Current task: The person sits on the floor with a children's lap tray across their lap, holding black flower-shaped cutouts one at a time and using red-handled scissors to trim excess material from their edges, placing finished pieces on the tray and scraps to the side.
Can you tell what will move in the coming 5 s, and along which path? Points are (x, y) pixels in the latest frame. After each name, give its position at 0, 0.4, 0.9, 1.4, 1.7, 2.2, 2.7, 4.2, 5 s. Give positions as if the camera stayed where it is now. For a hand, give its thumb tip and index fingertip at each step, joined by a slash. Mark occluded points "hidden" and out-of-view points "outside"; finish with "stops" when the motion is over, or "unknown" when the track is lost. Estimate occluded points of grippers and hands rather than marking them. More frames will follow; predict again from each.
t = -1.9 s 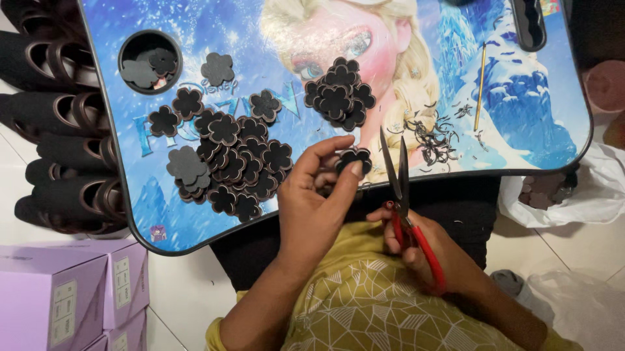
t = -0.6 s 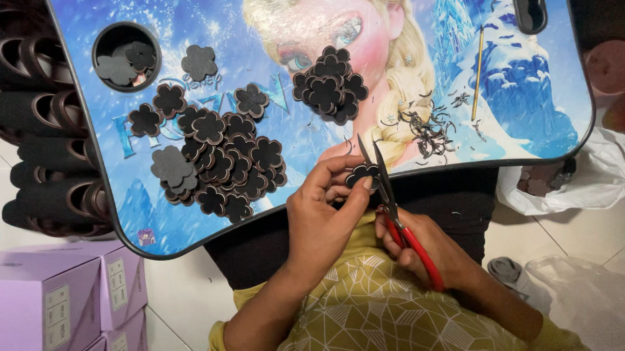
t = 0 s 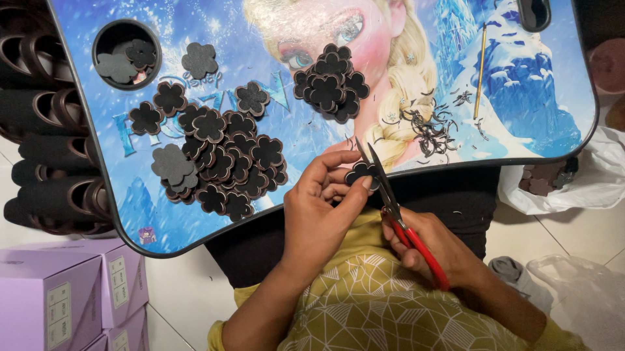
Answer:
red-handled scissors: (395, 214) (397, 214) (402, 215) (403, 216) (403, 217) (400, 215) (397, 214) (358, 232) (367, 225)
black flower cutout: (362, 177) (361, 177) (376, 186) (377, 191) (380, 193) (374, 192) (367, 195) (342, 115) (342, 115)
black flower cutout: (252, 98) (252, 98) (252, 98) (252, 98) (252, 98) (252, 98) (252, 98) (252, 98) (301, 130)
left hand: (366, 182)/(357, 156) (364, 182)/(354, 158) (383, 188)/(374, 167) (383, 193)/(375, 176) (388, 195)/(379, 181) (380, 196)/(374, 179) (372, 200)/(369, 185) (219, 141)/(204, 115) (285, 151)/(244, 104)
right hand: (412, 260)/(395, 240) (415, 262)/(405, 243) (423, 257)/(382, 231) (424, 257)/(382, 230) (422, 256)/(387, 233) (418, 260)/(391, 235) (416, 263)/(409, 243) (362, 270)/(365, 252) (380, 271)/(356, 244)

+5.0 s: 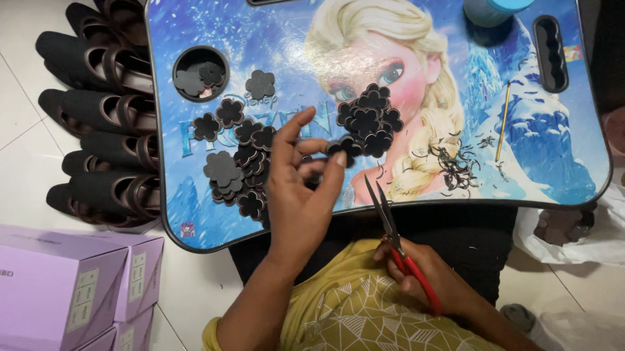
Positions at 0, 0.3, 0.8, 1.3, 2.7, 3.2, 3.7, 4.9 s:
red-handled scissors: (394, 242) (404, 240) (410, 238) (409, 238) (413, 239) stops
black flower cutout: (344, 151) (378, 204) (381, 213) (377, 214) (380, 216) (377, 214) (372, 214) (381, 213)
left hand: (340, 164)/(313, 122) (383, 206)/(381, 191) (386, 213)/(382, 197) (385, 211)/(382, 198) (389, 214)/(386, 200) (384, 216)/(380, 198) (379, 213)/(373, 189) (388, 215)/(377, 183)
right hand: (407, 281)/(380, 260) (419, 283)/(382, 251) (420, 277)/(389, 246) (419, 280)/(388, 248) (428, 278)/(401, 261) (434, 284)/(409, 267) (429, 287)/(416, 273) (432, 286)/(414, 268)

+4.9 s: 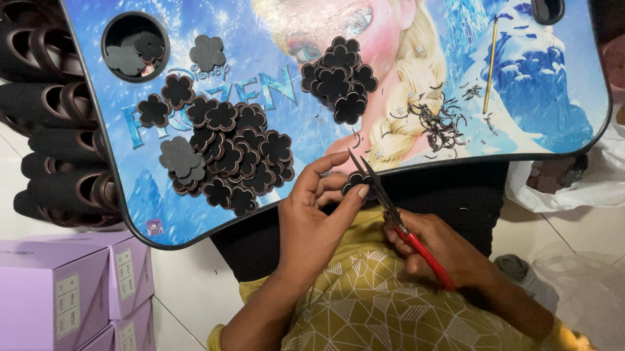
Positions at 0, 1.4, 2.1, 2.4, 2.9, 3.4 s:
red-handled scissors: (394, 217) (444, 140) (449, 130) (454, 130) (457, 135) (451, 143)
black flower cutout: (360, 186) (409, 91) (413, 77) (428, 85) (435, 101) (422, 109)
left hand: (362, 192)/(347, 157) (416, 92)/(402, 56) (418, 85)/(407, 51) (432, 91)/(422, 65) (444, 101)/(431, 80) (429, 110)/(422, 89)
right hand: (413, 267)/(398, 243) (481, 188)/(405, 175) (493, 165)/(426, 172) (502, 169)/(420, 170) (505, 174)/(425, 177) (491, 176)/(431, 189)

